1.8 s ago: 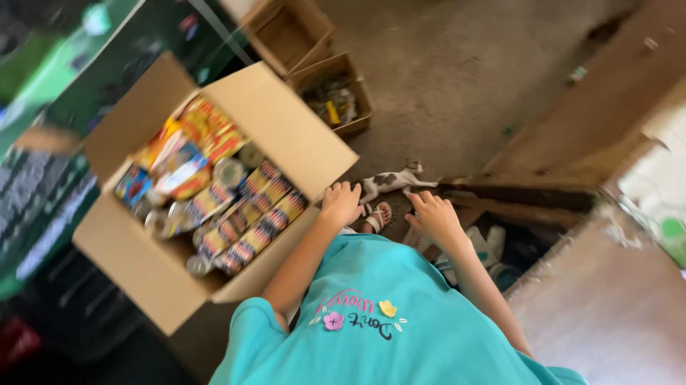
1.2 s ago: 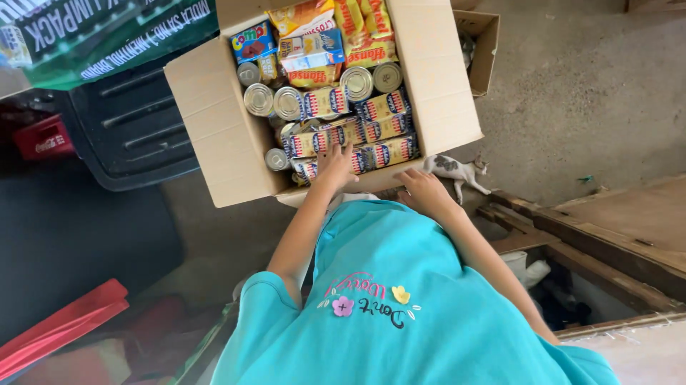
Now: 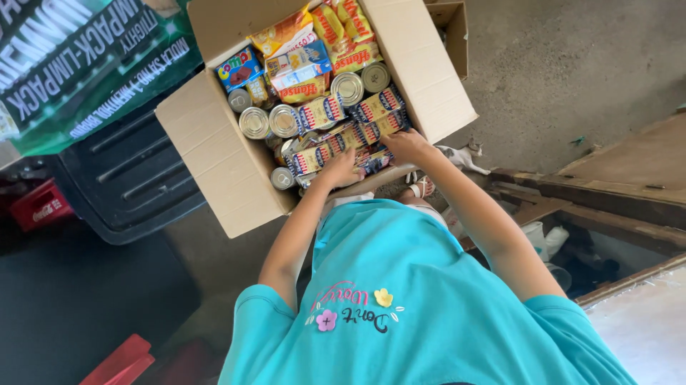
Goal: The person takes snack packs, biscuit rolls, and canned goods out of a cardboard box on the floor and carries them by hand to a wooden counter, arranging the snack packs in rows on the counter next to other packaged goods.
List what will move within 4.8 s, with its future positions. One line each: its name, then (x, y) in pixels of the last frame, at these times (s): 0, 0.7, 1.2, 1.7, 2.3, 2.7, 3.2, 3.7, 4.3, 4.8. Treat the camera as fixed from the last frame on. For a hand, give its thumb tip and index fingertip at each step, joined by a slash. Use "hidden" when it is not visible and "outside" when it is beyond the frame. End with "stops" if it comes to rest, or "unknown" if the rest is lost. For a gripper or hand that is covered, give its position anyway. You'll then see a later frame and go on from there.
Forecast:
bunch of SkyFlakes cracker packs: (371, 160) (498, 131) (632, 204) (680, 224) outside outside outside outside outside outside
Rebisco Choco biscuit pack: hidden (479, 91) (626, 156) (655, 194) outside outside outside outside outside outside
blue Combi snack pack: hidden hidden (591, 230) outside outside hidden hidden hidden hidden hidden
left hand: (363, 177)/(353, 144) (468, 128)/(463, 110) (609, 183)/(604, 177) (637, 208)/(630, 200) outside outside outside outside outside outside
right hand: (395, 163)/(384, 143) (515, 145)/(518, 121) (632, 209)/(620, 194) (679, 238)/(670, 226) outside outside outside outside outside outside

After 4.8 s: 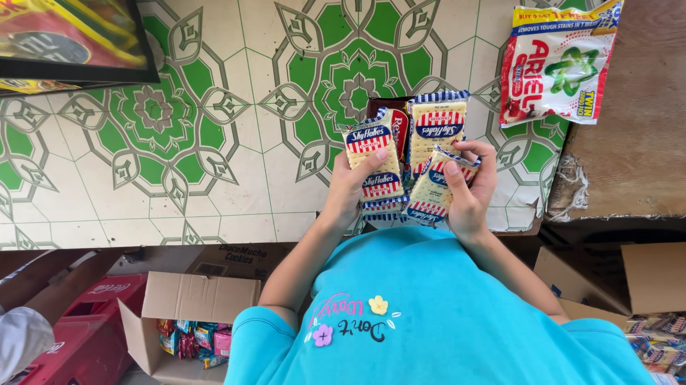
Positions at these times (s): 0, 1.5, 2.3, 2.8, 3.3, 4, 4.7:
bunch of SkyFlakes cracker packs: (408, 160) (406, 160) (405, 157) (405, 158) (407, 183) (507, 267) (615, 332)
Rebisco Choco biscuit pack: (393, 125) (393, 122) (391, 121) (392, 122) (386, 137) (526, 231) (664, 316)
blue Combi snack pack: hidden hidden hidden hidden (418, 196) (480, 261) (570, 326)
left hand: (382, 153)/(388, 146) (381, 149)/(387, 143) (379, 147)/(385, 141) (379, 149)/(385, 141) (368, 172)/(379, 158) (510, 287)/(512, 248) (632, 360)/(631, 321)
right hand: (450, 163)/(460, 147) (448, 162)/(457, 145) (446, 159)/(456, 143) (447, 163)/(457, 147) (479, 188)/(469, 147) (547, 267)/(532, 237) (628, 342)/(620, 324)

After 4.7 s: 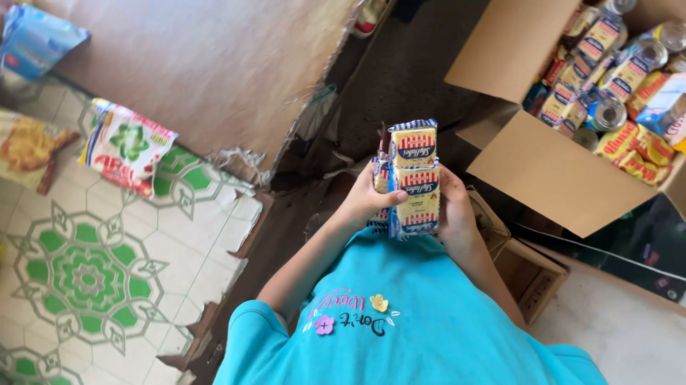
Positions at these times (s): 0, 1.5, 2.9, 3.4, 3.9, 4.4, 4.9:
bunch of SkyFlakes cracker packs: (409, 182) outside outside outside outside outside outside
Rebisco Choco biscuit pack: (384, 143) hidden outside outside outside stops
blue Combi snack pack: (393, 214) outside outside outside outside stops
left hand: (406, 196)/(406, 162) outside outside outside outside outside outside
right hand: (444, 169)/(422, 167) (476, 66)/(481, 64) outside outside outside outside outside

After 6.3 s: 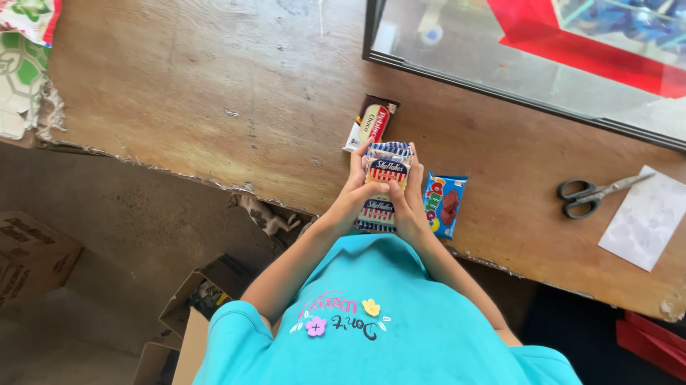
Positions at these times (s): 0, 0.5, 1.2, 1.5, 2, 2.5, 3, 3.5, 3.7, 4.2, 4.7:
bunch of SkyFlakes cracker packs: (385, 184) (260, 104) (261, 73) stops
Rebisco Choco biscuit pack: (371, 124) (368, 124) (307, 97) (319, 98) (337, 99) (332, 108) stops
blue Combi snack pack: (444, 205) (444, 205) (452, 208) (398, 130) (406, 120) (400, 120) (395, 113) stops
left hand: (384, 186)/(370, 139) (257, 96)/(234, 66) (249, 72)/(234, 35) (337, 136)/(336, 100) (350, 133)/(341, 116) (354, 179)/(351, 171) (287, 308)/(258, 314) (310, 369)/outside (309, 375)/outside (329, 372)/outside outside/(318, 384)
right hand: (393, 180)/(413, 147) (355, 140)/(381, 120) (423, 200)/(452, 186) (369, 129)/(379, 124) (380, 116)/(394, 113) (384, 143)/(389, 117) (329, 235)/(322, 234) (317, 374)/(308, 378) outside (285, 379)/(287, 375) (285, 375)/(290, 363)

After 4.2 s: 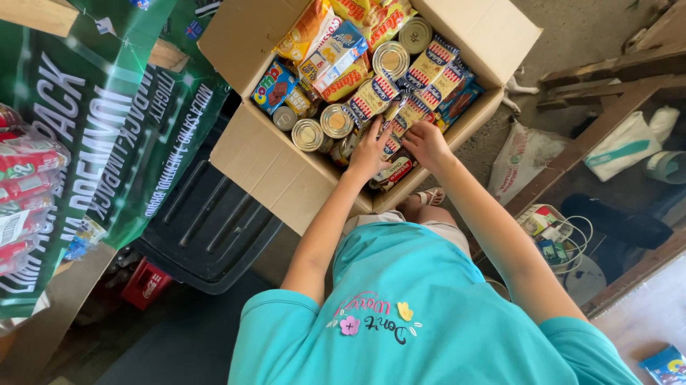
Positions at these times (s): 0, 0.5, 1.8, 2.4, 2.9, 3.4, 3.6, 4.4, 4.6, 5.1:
bunch of SkyFlakes cracker packs: (394, 126) (387, 130) (392, 163) (367, 160) (399, 159) (532, 241) (577, 285) (661, 383) (650, 376) (469, 242)
bunch of SkyFlakes cracker packs: (437, 71) (437, 71) (440, 75) (429, 69) (469, 133) (585, 277) (625, 338) outside outside outside
Rebisco Choco biscuit pack: hidden hidden hidden hidden (393, 138) (465, 200) (497, 228) (655, 364) (643, 356) hidden
left hand: (391, 166)/(392, 125) (384, 152)/(384, 150) (391, 175)/(380, 156) (355, 162)/(360, 148) (388, 165)/(392, 146) (508, 231)/(514, 219) (547, 271)/(556, 258) (620, 359)/(641, 345) (611, 352)/(629, 341) (466, 233)/(472, 221)
right hand: (415, 122)/(410, 120) (407, 116)/(406, 119) (431, 79)/(457, 80) (412, 66)/(432, 73) (456, 137)/(458, 125) (569, 276)/(571, 258) (613, 342)/(613, 309) outside outside outside

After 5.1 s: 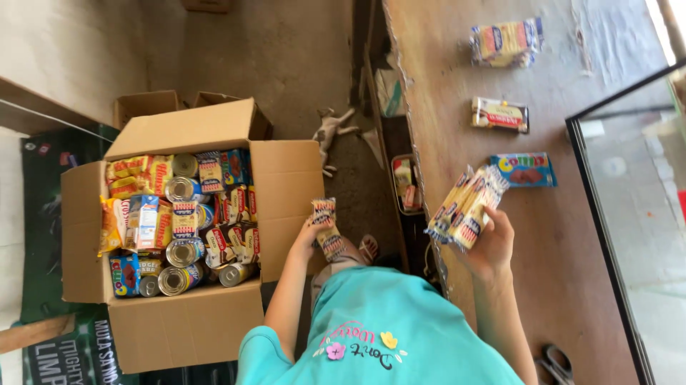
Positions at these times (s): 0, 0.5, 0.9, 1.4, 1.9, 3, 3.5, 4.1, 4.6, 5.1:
bunch of SkyFlakes cracker packs: (327, 228) (311, 229) (323, 204) (348, 131) (377, 42) (414, 52) (415, 57) (436, 47) (509, 33) (496, 18)
bunch of SkyFlakes cracker packs: (467, 207) (412, 208) (415, 196) (453, 138) (515, 91) (497, 65) stops
Rebisco Choco biscuit pack: hidden hidden hidden hidden (390, 45) (447, 56) (498, 100) (502, 95) stops
left hand: (332, 224)/(331, 213) (314, 225)/(310, 217) (326, 201)/(324, 195) (346, 130)/(351, 129) (370, 52)/(380, 48) (407, 67)/(418, 71) (413, 72)/(418, 74) (393, 48)/(407, 81) (379, 62)/(389, 83) (372, 109)/(382, 124)
right hand: (491, 208)/(469, 189) (428, 203)/(406, 196) (432, 192)/(409, 182) (464, 134)/(454, 125) (524, 85)/(545, 91) (429, 83)/(436, 77) (492, 117)/(534, 116) (438, 71)/(466, 59) (481, 69)/(520, 61) (441, 93)/(447, 74)

